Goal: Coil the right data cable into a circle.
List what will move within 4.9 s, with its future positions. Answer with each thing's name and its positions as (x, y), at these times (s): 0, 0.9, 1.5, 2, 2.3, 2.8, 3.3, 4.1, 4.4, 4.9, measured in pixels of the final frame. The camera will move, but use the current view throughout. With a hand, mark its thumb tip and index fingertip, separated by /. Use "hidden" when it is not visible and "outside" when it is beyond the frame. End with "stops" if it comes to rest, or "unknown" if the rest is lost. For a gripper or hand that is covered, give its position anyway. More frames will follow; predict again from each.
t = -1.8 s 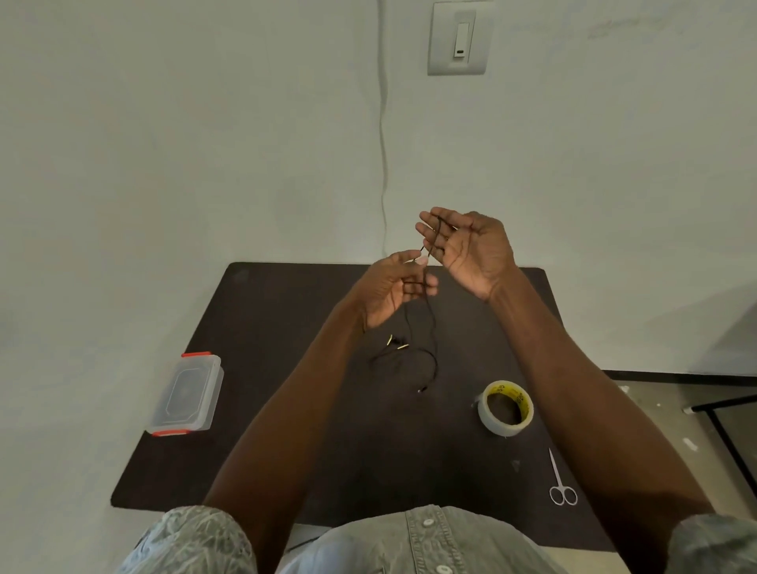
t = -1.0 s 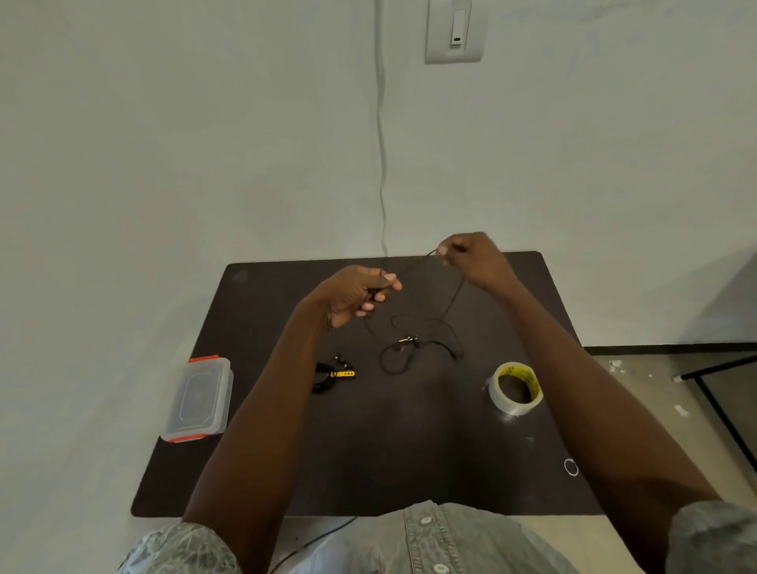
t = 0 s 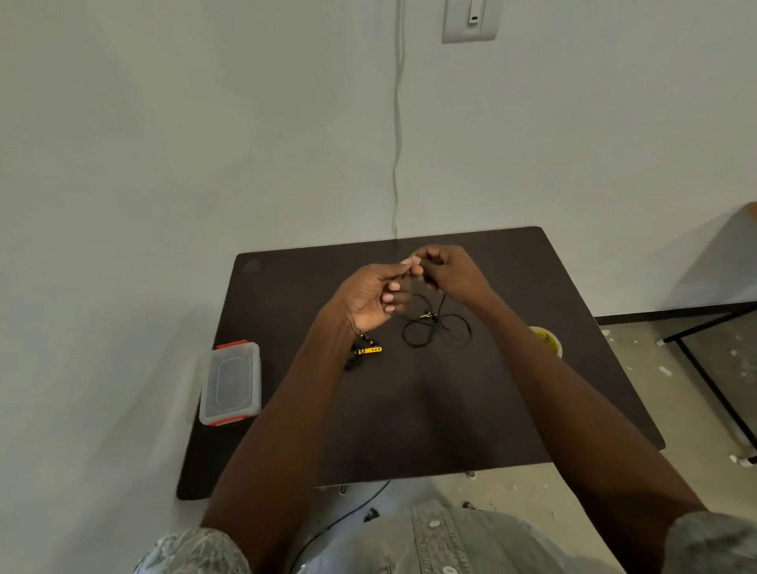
black cable with gold-tipped ends: (428, 310) (480, 287) (455, 317) (462, 307) (464, 294) (430, 307) (453, 283) (427, 277) (456, 277) (451, 273)
left hand: (410, 266)/(420, 274) (463, 283)/(483, 271) (430, 235)/(448, 226) (429, 255)/(434, 243) (436, 259)/(450, 260) (404, 235)/(402, 215) (425, 264)/(435, 252) (396, 228)/(399, 213) (427, 248)/(434, 236) (435, 240)/(456, 237)
right hand: (415, 260)/(410, 269) (496, 222)/(487, 239) (444, 283)/(441, 300) (462, 244)/(452, 259) (460, 218)/(452, 232) (431, 304)/(426, 316) (466, 220)/(456, 235) (442, 285)/(443, 301) (453, 238)/(443, 252) (443, 247)/(437, 262)

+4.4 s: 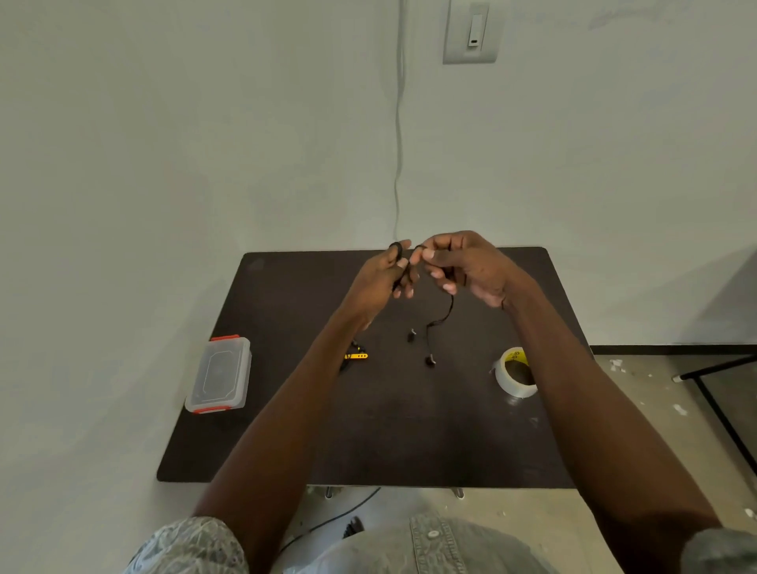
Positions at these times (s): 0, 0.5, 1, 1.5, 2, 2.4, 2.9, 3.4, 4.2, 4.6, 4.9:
black cable with gold-tipped ends: (428, 290) (423, 286) (404, 282) (415, 271) (385, 273) (396, 295) (401, 303) (395, 306) (402, 309) (400, 313) (398, 314)
left hand: (404, 260)/(413, 249) (405, 253)/(427, 251) (374, 251)/(377, 234) (409, 278)/(426, 288) (376, 236)/(384, 222) (394, 280)/(405, 274) (407, 295)/(404, 311) (400, 283)/(406, 301) (411, 288)/(407, 295) (401, 297)/(393, 315) (403, 299)/(397, 312)
right hand: (422, 252)/(415, 265) (419, 260)/(415, 274) (407, 288)/(406, 300) (427, 250)/(422, 256) (401, 304)/(391, 310) (412, 298)/(409, 308) (411, 306)/(403, 293) (410, 289)/(405, 298) (417, 289)/(420, 302) (420, 295)/(413, 301) (419, 295)/(415, 296)

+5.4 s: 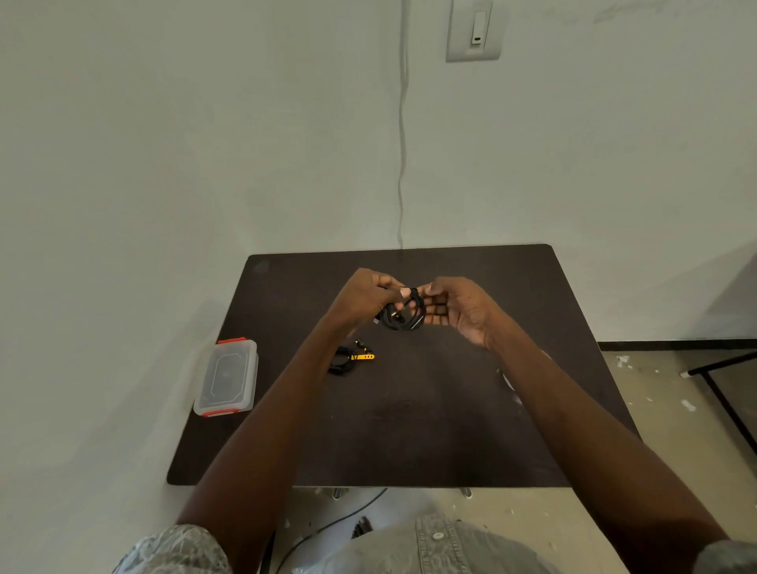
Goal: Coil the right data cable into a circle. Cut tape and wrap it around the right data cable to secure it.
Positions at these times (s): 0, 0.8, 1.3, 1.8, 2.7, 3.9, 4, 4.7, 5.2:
black cable with gold-tipped ends: (403, 310) (420, 314) (402, 322) (413, 337) (423, 349) (428, 352) stops
tape roll with yellow core: (512, 378) (512, 378) (512, 378) (512, 378) (512, 378) (521, 368) (528, 368) stops
left hand: (408, 291)/(408, 299) (415, 295)/(415, 299) (393, 305)/(398, 311) (405, 331)/(404, 330) (414, 342)/(410, 348) (440, 369)/(440, 381) (460, 372)/(462, 381) (493, 366)/(501, 377) (500, 353)/(509, 374)
right hand: (426, 294)/(413, 297) (418, 300)/(420, 299) (422, 316)/(420, 324) (435, 333)/(430, 334) (439, 343)/(440, 346) (526, 351)/(523, 350) (550, 354)/(549, 353) (547, 374)/(548, 380) (553, 382)/(561, 369)

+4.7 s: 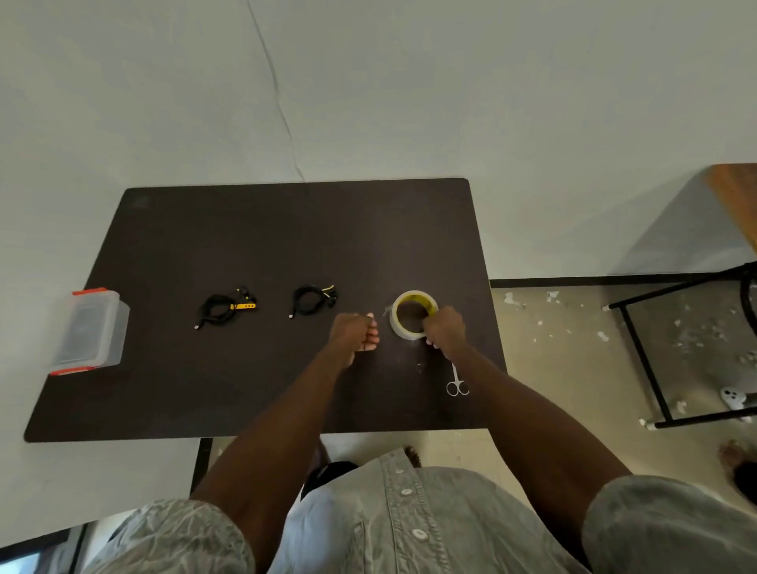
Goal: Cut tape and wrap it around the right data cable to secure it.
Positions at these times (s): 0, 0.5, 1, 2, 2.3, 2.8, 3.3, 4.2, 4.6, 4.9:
tape roll with yellow core: (414, 315) (411, 316) (415, 318) (433, 313) (436, 314) (435, 319) stops
small silver scissors: (457, 381) (457, 381) (457, 381) (457, 381) (457, 381) (457, 381) (456, 370) (434, 356) (410, 355) (398, 364)
left hand: (370, 316)/(375, 327) (370, 304)/(382, 324) (387, 328)/(387, 327) (399, 318)/(400, 315) (402, 320)/(404, 317) (405, 328)/(406, 325) (399, 326)/(402, 323) stops
right hand: (429, 322)/(431, 327) (426, 331)/(436, 318) (428, 331)/(439, 315) (447, 326)/(457, 314) (449, 324)/(459, 314) (455, 335)/(460, 323) (449, 387)/(464, 377) (433, 366)/(426, 363) (411, 369)/(402, 356) (398, 382)/(397, 363)

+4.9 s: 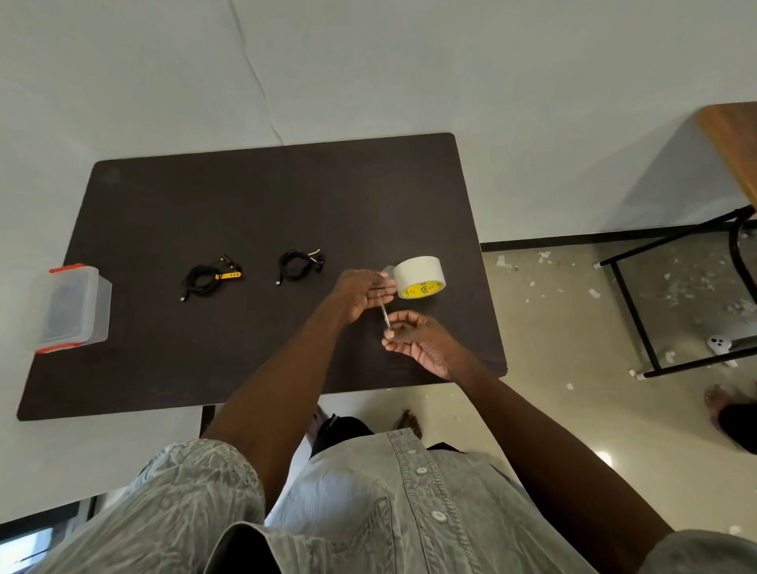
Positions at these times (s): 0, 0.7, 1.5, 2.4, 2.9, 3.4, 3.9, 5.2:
small silver scissors: (387, 321) (397, 317) (397, 300) (399, 300) (398, 301) (399, 299) (399, 306) (403, 299)
right hand: (387, 338)/(386, 321) (386, 325)/(386, 333) (391, 306)/(381, 311) (391, 309)/(383, 312) (392, 310)/(383, 313) (393, 310)/(385, 313) (394, 304)/(382, 320) (393, 301)/(385, 309)

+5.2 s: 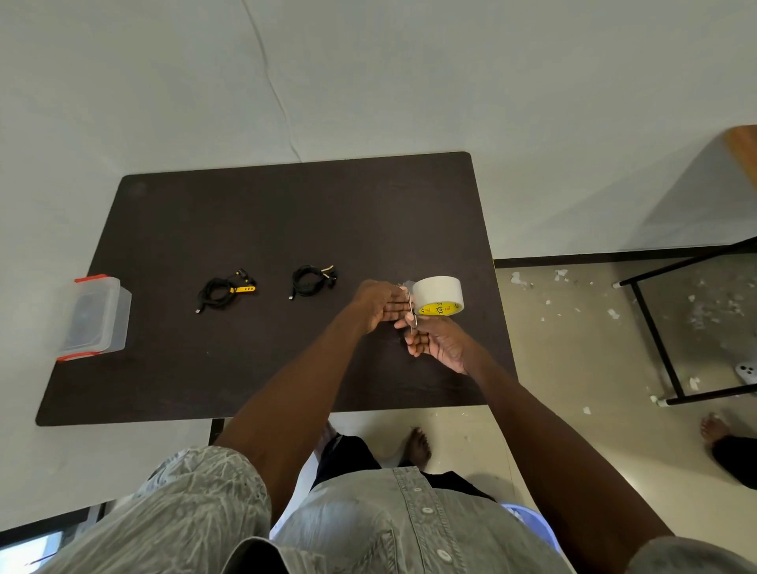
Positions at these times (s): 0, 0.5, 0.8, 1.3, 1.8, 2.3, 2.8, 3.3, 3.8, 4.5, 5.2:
right hand: (405, 321)/(397, 328) (408, 324)/(398, 340) (409, 318)/(398, 329) (405, 319)/(402, 326) (407, 319)/(406, 328) (402, 312)/(402, 330) (398, 336)/(403, 336) (404, 308)/(406, 331) (407, 305)/(409, 326) (407, 307)/(407, 328) (403, 310)/(406, 323)

